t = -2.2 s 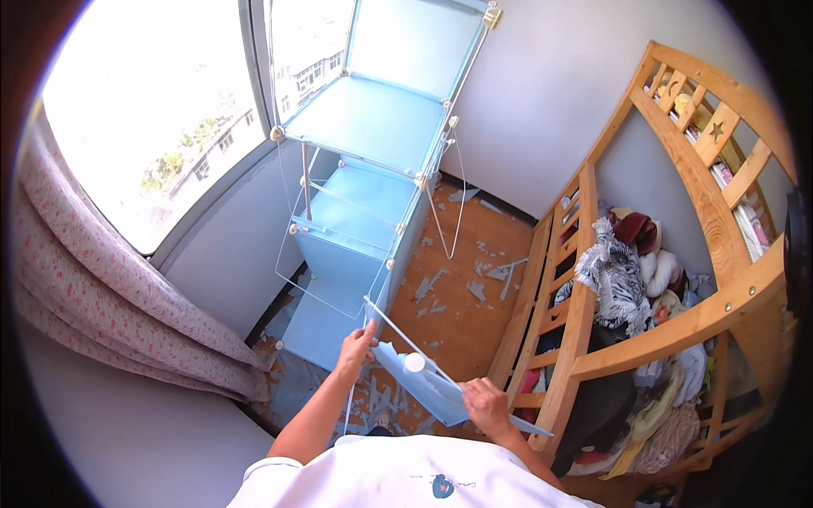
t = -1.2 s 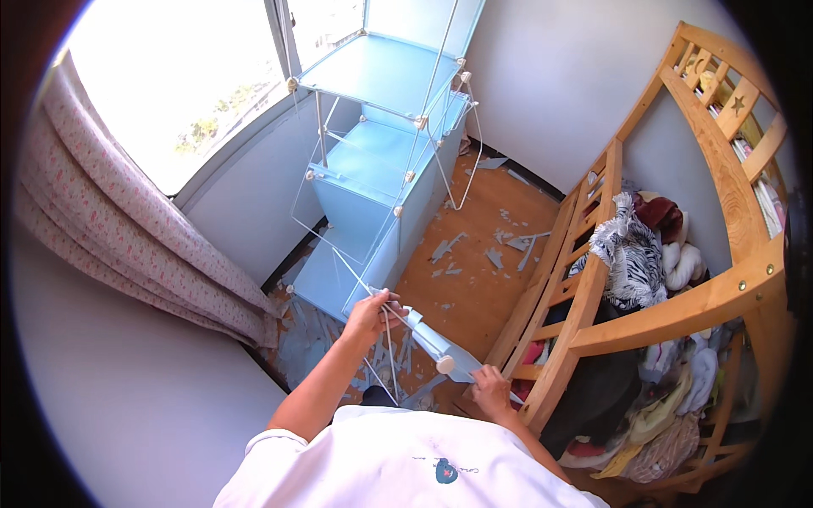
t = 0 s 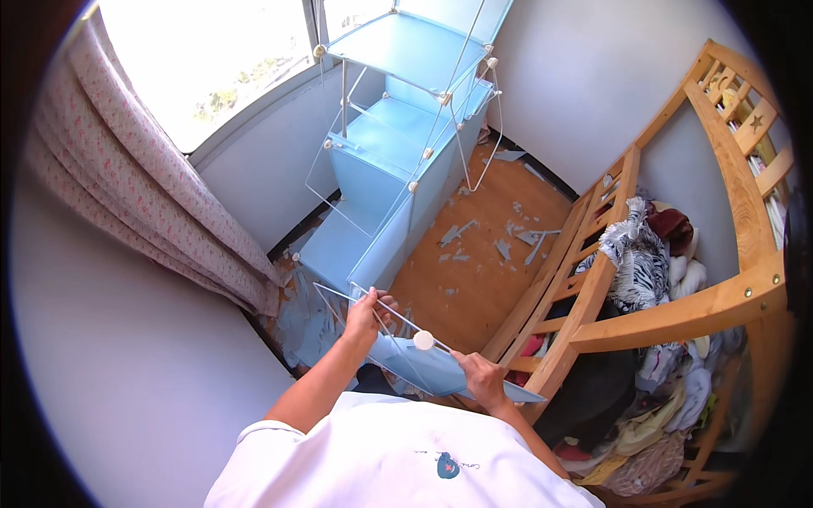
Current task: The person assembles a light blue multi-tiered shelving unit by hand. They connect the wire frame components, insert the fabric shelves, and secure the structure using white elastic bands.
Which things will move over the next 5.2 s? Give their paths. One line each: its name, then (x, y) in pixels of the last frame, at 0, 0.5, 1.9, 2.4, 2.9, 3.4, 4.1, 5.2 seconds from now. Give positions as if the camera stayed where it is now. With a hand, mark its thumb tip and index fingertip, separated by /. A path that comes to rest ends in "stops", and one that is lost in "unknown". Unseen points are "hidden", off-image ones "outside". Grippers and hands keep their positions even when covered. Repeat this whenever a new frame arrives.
light blue wire-framed panels with round connector: (432, 366) (427, 344) (367, 308) (365, 314) (358, 318) (371, 309) (390, 304) (367, 285)
bare white square wire frame: (375, 337) (370, 343) (327, 297) (309, 301) (315, 294) (321, 287) (333, 284) (307, 317)
left hand: (371, 287)/(384, 293) (324, 297)/(337, 300) (353, 287)/(349, 273) (347, 293)/(343, 281) (302, 263)/(296, 257) (350, 274)/(346, 263) (365, 272)/(357, 267) (283, 254)/(278, 247)
right hand: (469, 364)/(456, 353) (440, 360)/(438, 357) (381, 309)/(382, 303) (407, 286)/(408, 285) (434, 280)/(434, 272) (400, 294)/(406, 292) (411, 292)/(421, 293) (434, 295)/(440, 292)

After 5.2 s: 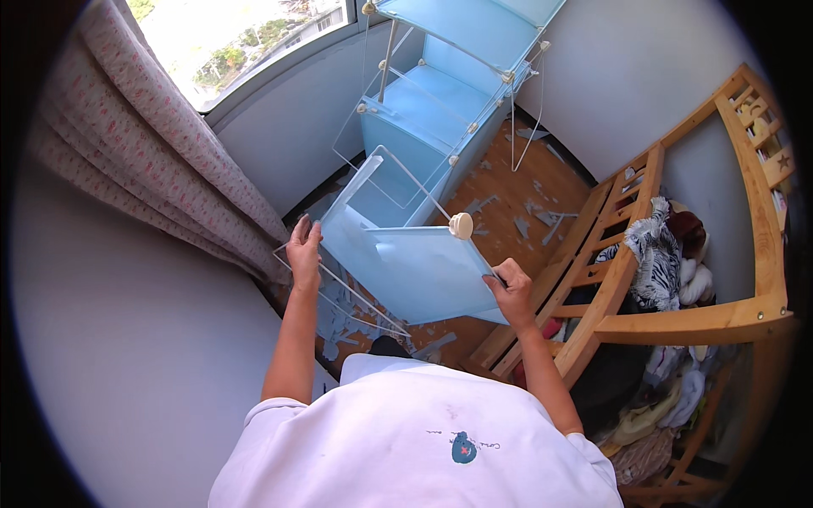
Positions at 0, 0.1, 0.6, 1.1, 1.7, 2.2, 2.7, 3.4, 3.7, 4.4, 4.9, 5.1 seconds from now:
light blue wire-framed panels with round connector: (413, 264) (419, 270) (432, 296) (428, 274) (449, 293) (484, 308) (510, 310) (504, 308) (494, 300) (488, 303) (488, 270) (496, 243)
bare white square wire frame: (340, 295) (309, 282) (363, 237) (350, 281) (307, 255) (290, 202) (354, 149) (437, 10) (445, 11) (459, 8) (448, 15) (448, 15)
left hand: (317, 226)/(308, 218) (325, 223)/(313, 209) (369, 244)/(373, 252) (398, 267)/(398, 262) (298, 206)/(285, 192) (247, 156)/(246, 160) (190, 161)/(202, 158) outside outside outside/(349, 1) (462, 143)/(462, 147) (519, 262)/(498, 239)
right hand: (485, 279)/(491, 277) (483, 283)/(490, 281) (475, 282)/(461, 270) (460, 253)/(453, 245) (481, 296)/(481, 289) (521, 317)/(523, 312) (539, 321)/(540, 316) (527, 319)/(530, 315) (519, 318)/(523, 314) (509, 323)/(513, 320) (517, 290)/(521, 289) (516, 280)/(521, 277)

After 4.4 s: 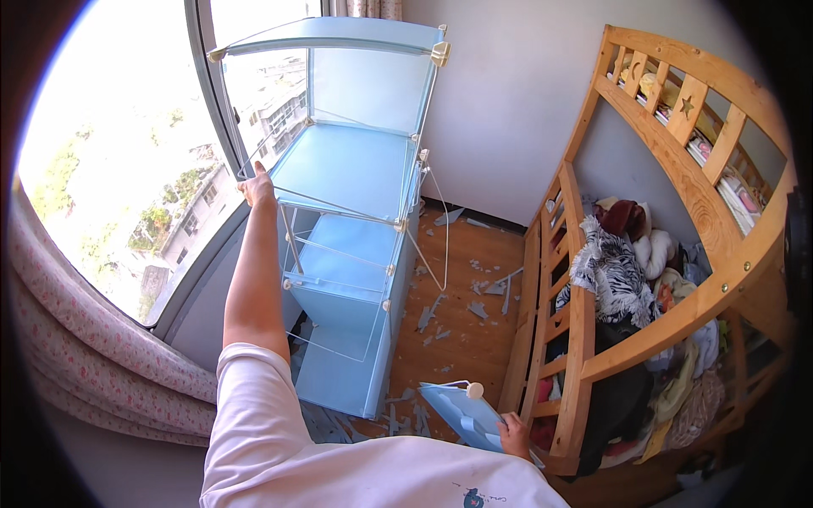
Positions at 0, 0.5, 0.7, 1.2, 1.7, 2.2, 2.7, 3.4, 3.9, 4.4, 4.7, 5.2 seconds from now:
light blue wire-framed panels with round connector: (470, 417) (455, 396) (451, 375) (476, 359) (474, 351) (465, 371) (466, 396) (458, 390) (458, 383) (477, 377) (482, 378) (468, 390)
left hand: (249, 161)/(234, 186) (382, 312)/(384, 311) (477, 385)/(452, 368) (448, 379)/(441, 368) (423, 372)/(423, 367) (390, 369)/(394, 369) (378, 365)/(378, 364) (382, 365)/(382, 371) (360, 368)/(358, 364) (368, 372)/(358, 359) (375, 371)/(377, 369) (379, 358)/(367, 346)
right hand: (496, 422)/(499, 418) (489, 400)/(491, 396) (483, 395)/(486, 391) (464, 415)/(466, 402) (519, 361)/(531, 345) (540, 319)/(539, 314) (541, 346)/(541, 351) (545, 338)/(537, 337) (540, 339)/(532, 340) (547, 336)/(540, 345) (556, 341)/(547, 350) (520, 382)/(513, 380)

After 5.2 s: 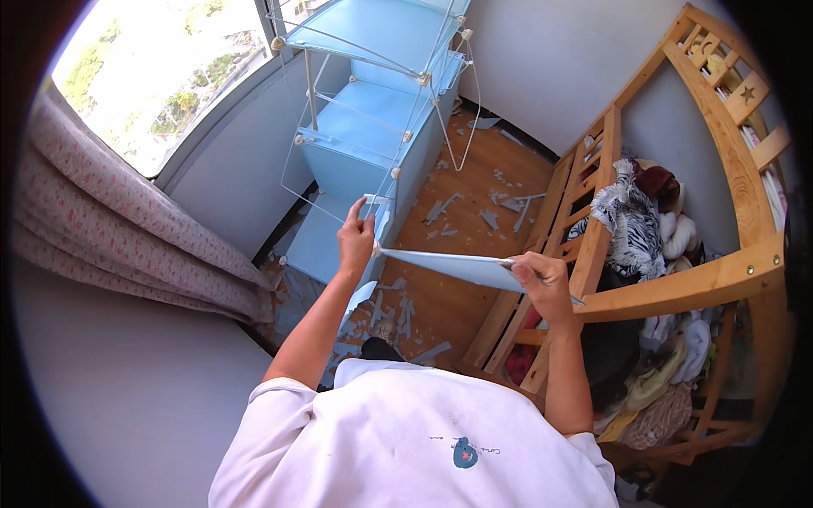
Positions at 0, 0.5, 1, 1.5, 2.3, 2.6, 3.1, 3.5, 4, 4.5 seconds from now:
light blue wire-framed panels with round connector: (457, 269) (461, 283) (435, 288) (433, 290) (421, 272) (422, 275) (448, 275) (452, 266) (425, 233) (419, 251)
left hand: (373, 217)/(364, 203) (439, 241)/(442, 233) (421, 246)/(415, 250) (422, 247)/(417, 250) (411, 224)/(408, 236) (389, 207)/(391, 222) (392, 179)/(395, 192) (413, 172)/(414, 188) (447, 187)/(448, 201) (427, 190)/(431, 207)
right hand: (517, 265)/(510, 265) (452, 250)/(456, 249) (429, 254)/(436, 250) (427, 255)/(436, 258) (407, 255)/(418, 237) (387, 244)/(394, 229) (401, 222)/(411, 222) (422, 220)/(429, 224) (438, 217)/(438, 208) (427, 220)/(426, 217)

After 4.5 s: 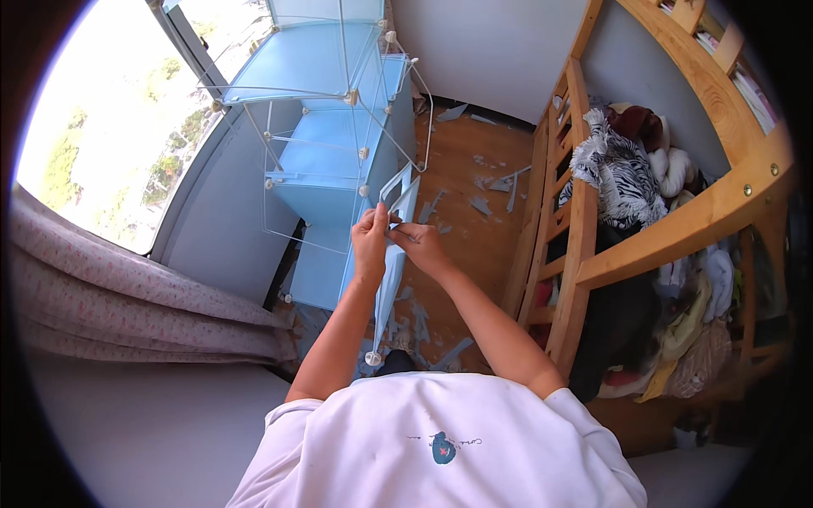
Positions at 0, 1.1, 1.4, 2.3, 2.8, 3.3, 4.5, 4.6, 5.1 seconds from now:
light blue wire-framed panels with round connector: (391, 264) (409, 265) (418, 265) (403, 246) (395, 267) (372, 298) (421, 277) (424, 276) (406, 279)
left hand: (382, 204)/(392, 219) (389, 187)/(397, 197) (392, 177)/(400, 188) (392, 203)/(396, 222) (417, 243)/(410, 254) (419, 246)/(413, 255) (397, 225)/(391, 250) (397, 223)/(393, 248) (399, 218)/(395, 244)
right hand: (392, 233)/(392, 229) (398, 221)/(400, 223) (406, 218)/(409, 220) (423, 227)/(453, 209) (425, 239)/(436, 214) (425, 245)/(427, 229) (403, 241)/(408, 225) (402, 240)/(409, 225) (405, 227)/(410, 220)

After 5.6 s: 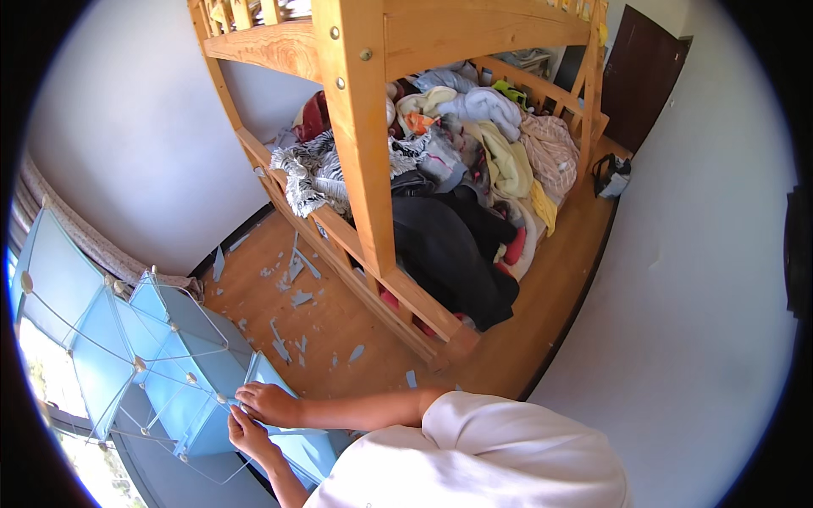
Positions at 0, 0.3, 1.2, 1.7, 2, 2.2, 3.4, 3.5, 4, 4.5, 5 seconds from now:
light blue wire-framed panels with round connector: (290, 432) (290, 435) (292, 427) (290, 436) (290, 442) (296, 442) (282, 434) (276, 442) (240, 461) (264, 428) (261, 414)
left hand: (230, 407)/(248, 422) (231, 403)/(249, 417) (253, 400)/(268, 412) (253, 409)/(271, 422) (244, 414)/(265, 424) (248, 400)/(264, 405) (221, 469)/(241, 479) (214, 483)/(234, 490) (217, 481)/(238, 487) (255, 462)/(273, 478) (264, 454)/(277, 471)
right hand: (244, 410)/(240, 397) (244, 407)/(244, 398) (266, 394)/(252, 383) (268, 404)/(258, 396) (261, 405)/(249, 400) (261, 389)/(254, 390) (269, 291)/(266, 300) (284, 274)/(280, 283) (238, 414)/(236, 381) (241, 392)/(247, 362) (248, 386)/(257, 354)

